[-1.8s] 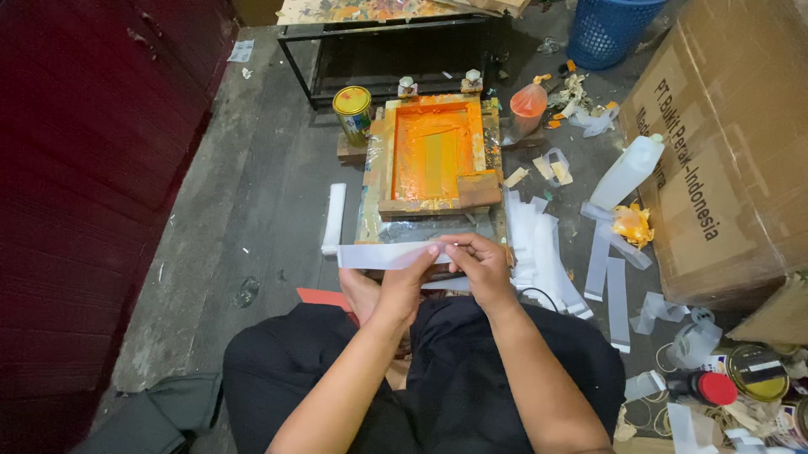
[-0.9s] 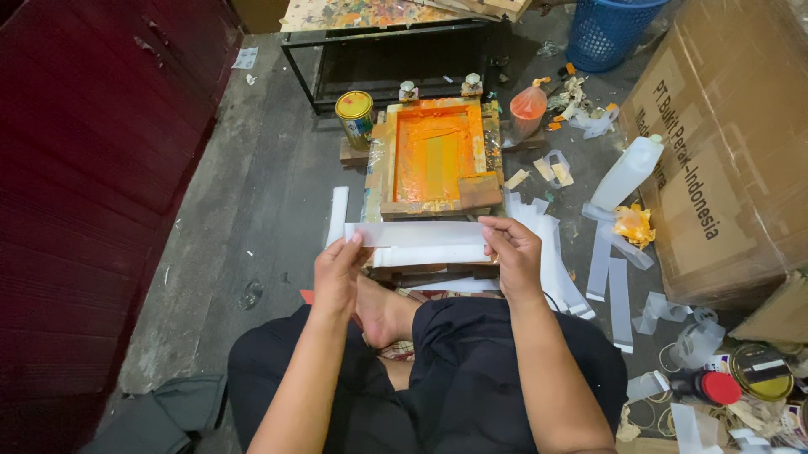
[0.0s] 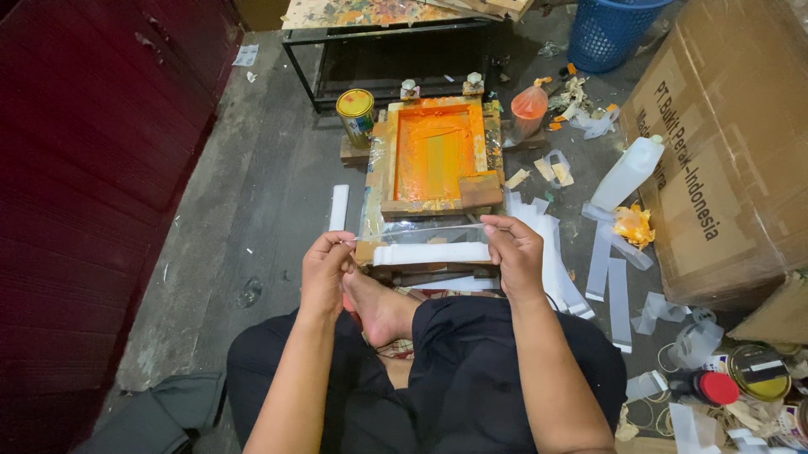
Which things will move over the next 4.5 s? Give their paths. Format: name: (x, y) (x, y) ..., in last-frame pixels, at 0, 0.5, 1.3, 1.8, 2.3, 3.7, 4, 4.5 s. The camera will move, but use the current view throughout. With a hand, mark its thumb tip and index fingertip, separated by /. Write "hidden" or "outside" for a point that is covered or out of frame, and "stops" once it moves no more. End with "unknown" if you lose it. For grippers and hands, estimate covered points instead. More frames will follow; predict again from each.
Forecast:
translucent white plastic strip: (419, 231) (414, 235) (423, 231) (422, 231) (439, 239) (426, 252) (397, 248) (385, 247)
left hand: (353, 244)/(352, 237) (352, 246)/(354, 243) (368, 246)/(358, 237) (366, 246)/(352, 245) (380, 252)/(368, 248) (344, 236)/(359, 249) (311, 238)/(331, 251) (305, 239)/(324, 251)
right hand: (488, 228)/(486, 218) (481, 230)/(477, 222) (470, 230)/(482, 226) (478, 232)/(489, 206) (442, 253)/(435, 218) (442, 246)/(427, 223) (446, 241)/(432, 222) (445, 241)/(443, 230)

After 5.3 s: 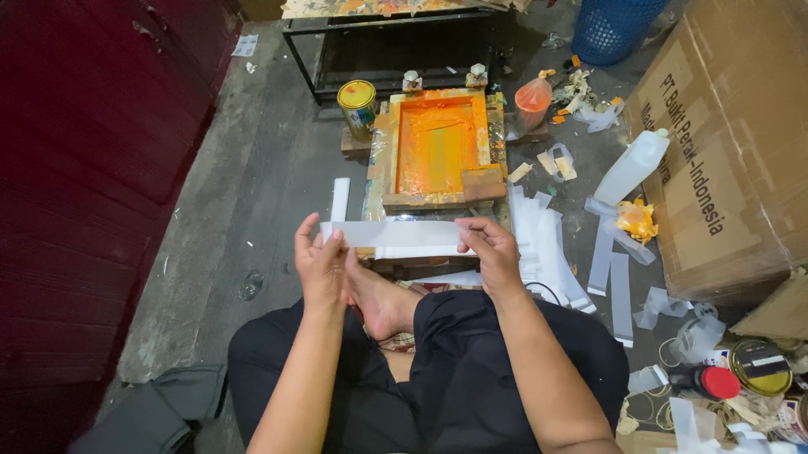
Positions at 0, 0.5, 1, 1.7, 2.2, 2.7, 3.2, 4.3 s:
translucent white plastic strip: (391, 233) (393, 239) (406, 251) (387, 252) (395, 263) (384, 289) (378, 312) (353, 352)
left hand: (340, 232)/(316, 218) (400, 243)/(397, 217) (431, 254)/(427, 238) (390, 243)/(401, 237) (345, 269)/(346, 269) (322, 289)/(323, 286) (303, 314)/(318, 294) (284, 367)/(280, 337)
right hand: (463, 232)/(460, 220) (447, 243)/(443, 229) (435, 254)/(429, 237) (454, 251)/(449, 232) (463, 259)/(462, 244) (464, 290)/(461, 278) (451, 327)/(447, 316) (442, 357)/(437, 343)

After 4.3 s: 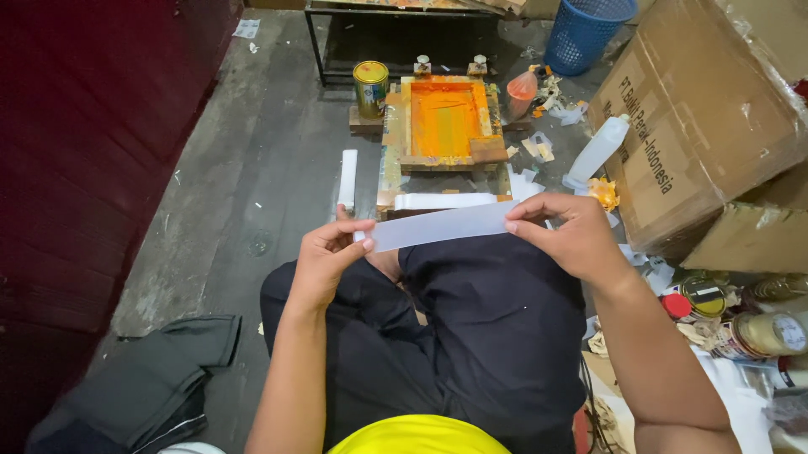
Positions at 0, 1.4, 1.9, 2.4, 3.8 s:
translucent white plastic strip: (438, 226) (453, 146) (452, 155) (452, 167) (452, 146)
wooden printing screen with orange ink: (446, 121) (446, 121) (446, 121) (448, 114) (457, 85)
wooden squeegee: (487, 149) (487, 149) (487, 149) (480, 145) (496, 96)
left hand: (376, 242)/(372, 218) (439, 206)/(439, 186) (445, 198)/(446, 179) (447, 209)/(446, 191) (449, 173)/(450, 163)
right hand: (512, 226)/(509, 213) (474, 114)/(474, 96) (471, 154)/(467, 120) (473, 163)/(474, 133) (483, 122)/(496, 93)

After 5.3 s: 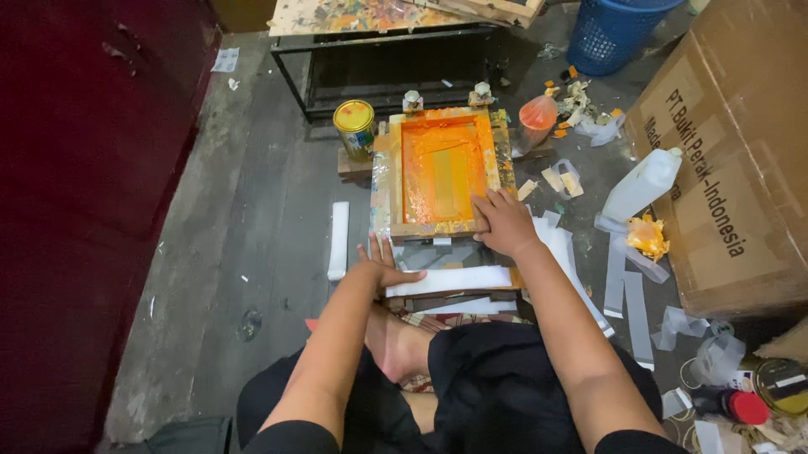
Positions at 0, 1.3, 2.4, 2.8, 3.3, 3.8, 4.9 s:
wooden squeegee: (481, 217) (438, 183) (434, 183) (437, 211) (437, 180) (444, 215) (442, 218)
right hand: (475, 238)/(473, 200) (447, 195)/(435, 173) (444, 197)/(435, 183) (446, 215)/(445, 217) (449, 192)/(442, 178) (458, 220)/(456, 222) (457, 226)/(448, 216)

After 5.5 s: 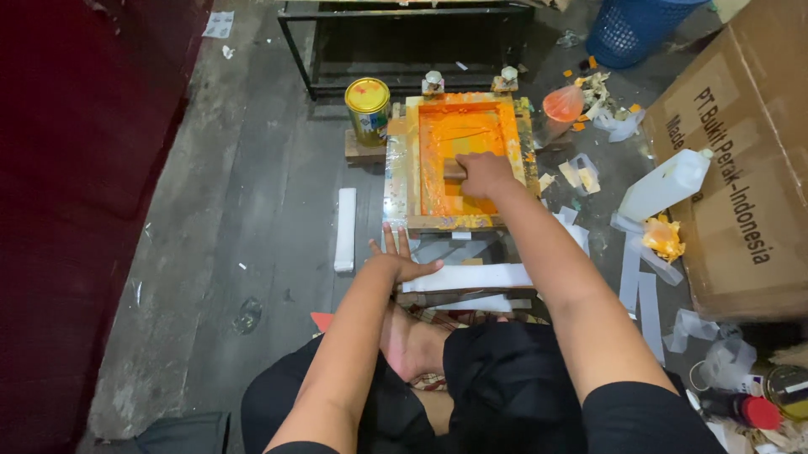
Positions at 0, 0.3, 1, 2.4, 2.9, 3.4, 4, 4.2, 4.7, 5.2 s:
wooden squeegee: (454, 170) (460, 204) (455, 168) (458, 205) (457, 159) (455, 194) (459, 152) (456, 167) (459, 208) (452, 163)
right hand: (471, 184)/(456, 159) (475, 203)/(475, 211) (471, 173)/(463, 170) (470, 218)/(465, 210) (464, 168)/(459, 163) (467, 208)/(451, 188) (470, 166)/(460, 155) (465, 177)/(451, 160) (465, 217)/(461, 210) (457, 175)/(451, 160)

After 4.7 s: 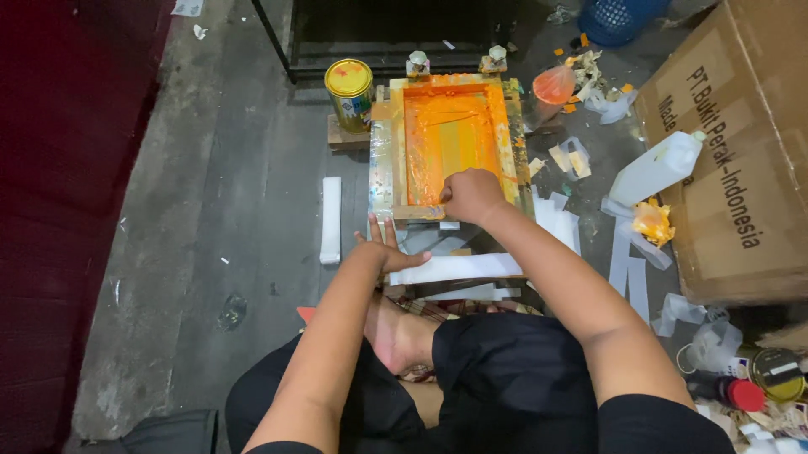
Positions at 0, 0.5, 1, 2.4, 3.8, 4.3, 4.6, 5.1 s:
wooden squeegee: (446, 195) (438, 148) (443, 192) (442, 159) (436, 152) (443, 180) (441, 142) (441, 178)
right hand: (452, 204)/(447, 198) (443, 161)/(437, 145) (447, 204)/(447, 199) (447, 163)/(446, 160) (444, 172)/(438, 142) (446, 184)/(445, 183) (442, 148)/(447, 145) (450, 188)/(444, 185)

